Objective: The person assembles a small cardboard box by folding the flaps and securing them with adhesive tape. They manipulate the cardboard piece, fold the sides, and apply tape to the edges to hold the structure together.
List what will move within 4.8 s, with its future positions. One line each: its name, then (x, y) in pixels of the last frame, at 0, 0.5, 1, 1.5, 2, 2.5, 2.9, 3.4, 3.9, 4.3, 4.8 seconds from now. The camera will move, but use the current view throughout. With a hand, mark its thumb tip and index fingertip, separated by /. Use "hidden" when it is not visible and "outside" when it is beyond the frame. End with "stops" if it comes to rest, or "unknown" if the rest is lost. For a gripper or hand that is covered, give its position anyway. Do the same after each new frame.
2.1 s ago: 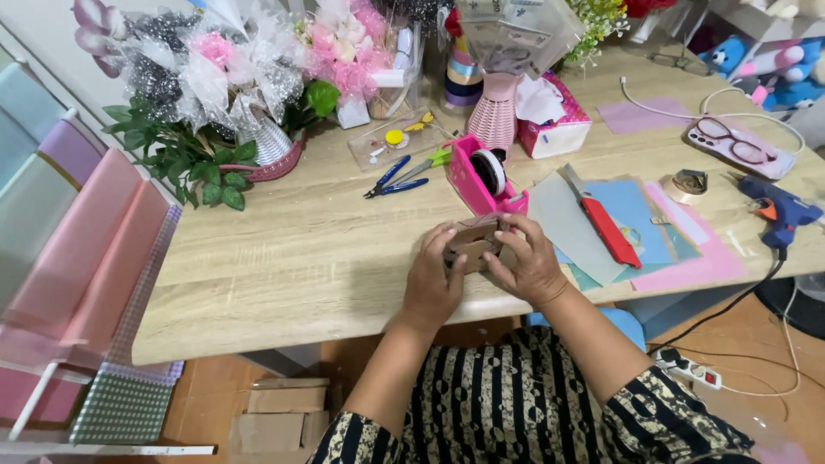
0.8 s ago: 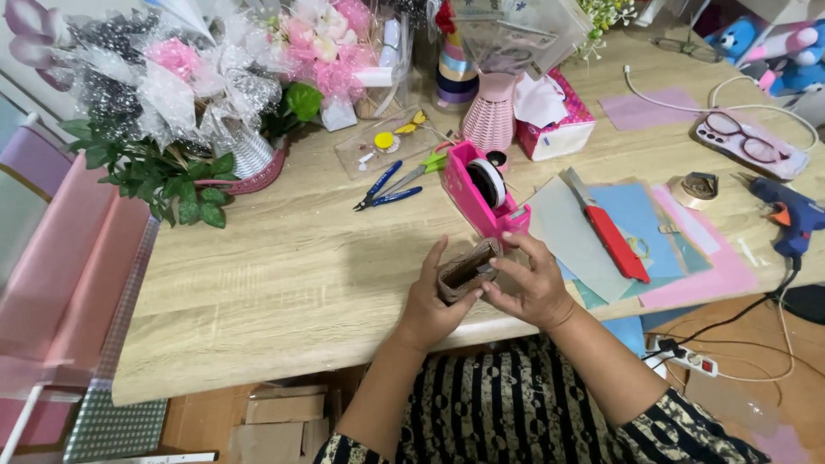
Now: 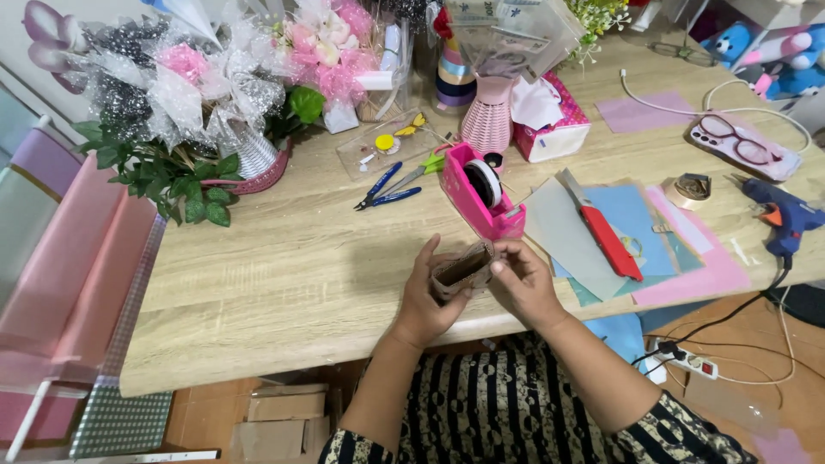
small patterned cardboard box: (462, 272) (462, 277) (467, 274) (471, 270) (478, 273) stops
left hand: (473, 293)/(438, 235) (458, 292)/(418, 250) (487, 303)/(467, 289) (480, 297)/(478, 291) (483, 302)/(480, 295) (481, 290)/(480, 290) (481, 292)/(477, 289) (486, 291)/(454, 256) (482, 290)/(465, 267) (478, 291)/(471, 274) (478, 292)/(474, 275)
right hand: (496, 264)/(494, 245) (486, 280)/(494, 252) (483, 306)/(501, 275) (491, 298)/(500, 283) (491, 305)/(490, 297) (496, 293)/(495, 292) (495, 291)/(501, 289) (496, 290)/(506, 272) (531, 220)/(534, 209) (502, 205)/(506, 212) (510, 206)/(512, 216)

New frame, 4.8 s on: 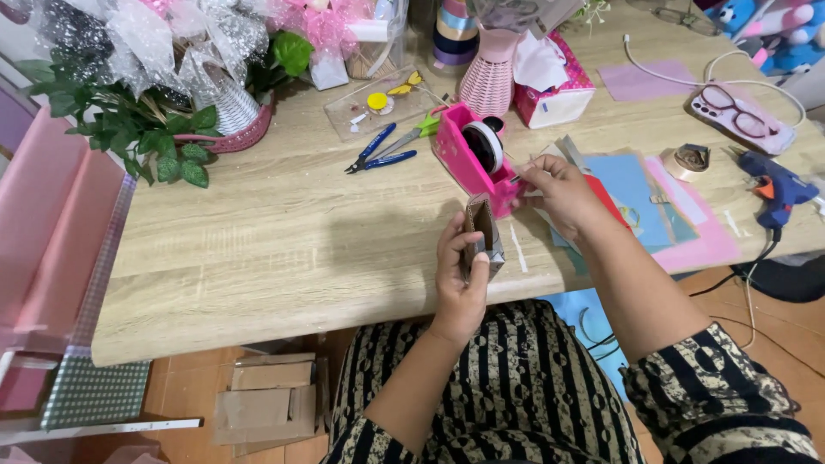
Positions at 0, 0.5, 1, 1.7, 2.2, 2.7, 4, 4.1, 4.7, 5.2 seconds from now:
small patterned cardboard box: (483, 236) (483, 235) (483, 234) (482, 234) (481, 233) (481, 233) (484, 260) (485, 258) (477, 241) (478, 241)
piece of clear tape: hidden (517, 186) (517, 217) (494, 254) (494, 256) hidden hidden hidden hidden hidden
left hand: (482, 256)/(479, 238) (481, 255)/(477, 238) (482, 256)/(480, 238) (482, 255)/(478, 239) (480, 255)/(477, 240) (478, 255)/(473, 237) (455, 247)/(459, 213) (451, 238)/(454, 216) (490, 277)/(477, 255) (487, 276)/(477, 258)
right hand: (516, 168)/(517, 178) (519, 186)/(524, 193) (519, 211)/(519, 212) (500, 258)/(494, 218) (496, 256)/(494, 225) (501, 245)/(505, 224) (503, 268)/(499, 233) (502, 265)/(501, 231) (484, 268)/(506, 234) (495, 269)/(501, 252)

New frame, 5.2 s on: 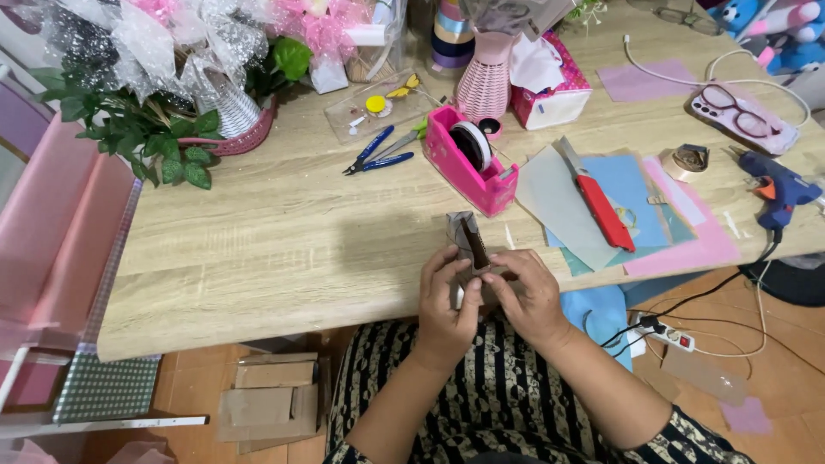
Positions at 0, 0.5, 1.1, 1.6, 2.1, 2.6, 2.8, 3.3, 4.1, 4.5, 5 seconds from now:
small patterned cardboard box: (468, 245) (480, 246) (482, 244) (485, 243) (484, 242) (486, 244) (486, 245) (500, 260) (473, 246) (463, 239) (465, 235)
left hand: (476, 279)/(466, 262) (482, 279)/(472, 265) (479, 274)/(477, 271) (481, 267)/(476, 263) (476, 264)/(484, 262) (486, 270)/(498, 261) (499, 272)/(508, 262) (498, 281)/(499, 257) (483, 259)/(477, 248) (472, 248)/(468, 242) (473, 246)/(469, 237)
right hand: (485, 273)/(490, 256) (491, 274)/(489, 268) (493, 273)/(491, 268) (495, 272)/(497, 268) (501, 271)/(493, 269) (508, 276)/(503, 264) (495, 284)/(512, 261) (508, 271)/(507, 253) (519, 207)/(519, 184) (506, 173)/(505, 178) (506, 166)/(507, 173)

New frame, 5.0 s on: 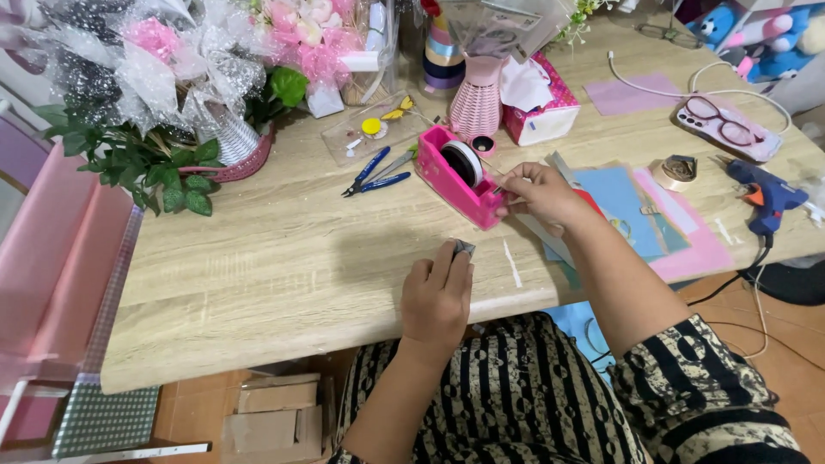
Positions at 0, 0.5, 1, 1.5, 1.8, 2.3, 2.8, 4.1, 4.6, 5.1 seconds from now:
small patterned cardboard box: (462, 253) (460, 253) (466, 262) (471, 263) (469, 260) (460, 253) (470, 260) (438, 266) (437, 267) (433, 260)
piece of clear tape: hidden (495, 213) (478, 255) (477, 260) (473, 256) hidden hidden hidden hidden hidden
left hand: (470, 263)/(466, 255) (467, 263)/(463, 257) (472, 267)/(473, 264) (472, 270)/(476, 269) (475, 271)/(472, 261) (467, 269)/(463, 251) (471, 269)/(467, 265) (431, 297)/(394, 271) (443, 315)/(394, 269) (439, 311)/(368, 270)
right hand: (498, 183)/(500, 190) (497, 208)/(503, 211) (490, 251)/(487, 248) (485, 263)/(487, 257) (481, 264)/(482, 257) (468, 249)/(465, 233) (475, 275)/(476, 235) (470, 299)/(478, 238) (469, 296)/(478, 234) (503, 287)/(516, 237)

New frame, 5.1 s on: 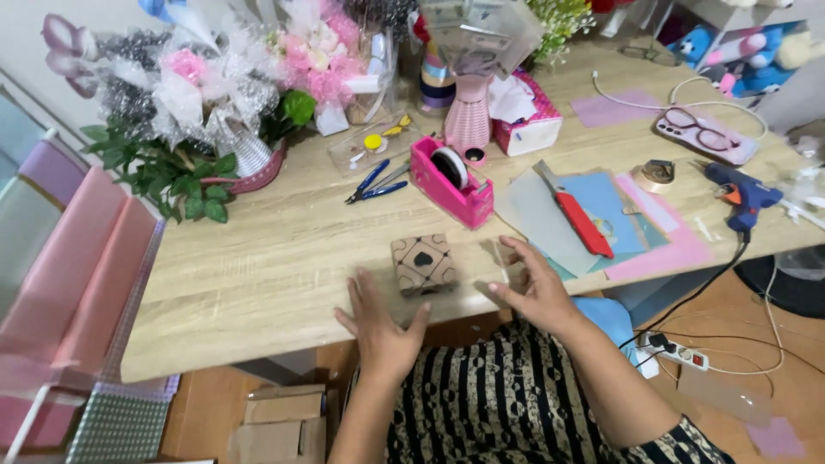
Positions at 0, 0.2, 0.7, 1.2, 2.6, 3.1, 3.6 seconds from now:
small patterned cardboard box: (424, 263) (424, 263) (422, 267) (420, 256) (423, 302) (438, 324) (424, 342)
red utility knife: (577, 217) (570, 206) (602, 207) (625, 206) stops
pale grey paper sheet: (544, 222) (544, 222) (544, 222) (543, 225) (588, 227) (541, 304) (507, 326)
left hand: (429, 309)/(364, 271) (444, 303)/(377, 265) (462, 297)/(404, 261) (453, 284)/(421, 255) (363, 311)/(404, 286) (385, 312)/(436, 297) (404, 330)/(437, 309)
right hand: (491, 289)/(503, 242) (566, 231)/(582, 204) (607, 234)/(615, 216) (553, 292)/(562, 244) (638, 264)/(693, 248) (618, 280)/(643, 238) (571, 301)/(585, 262)

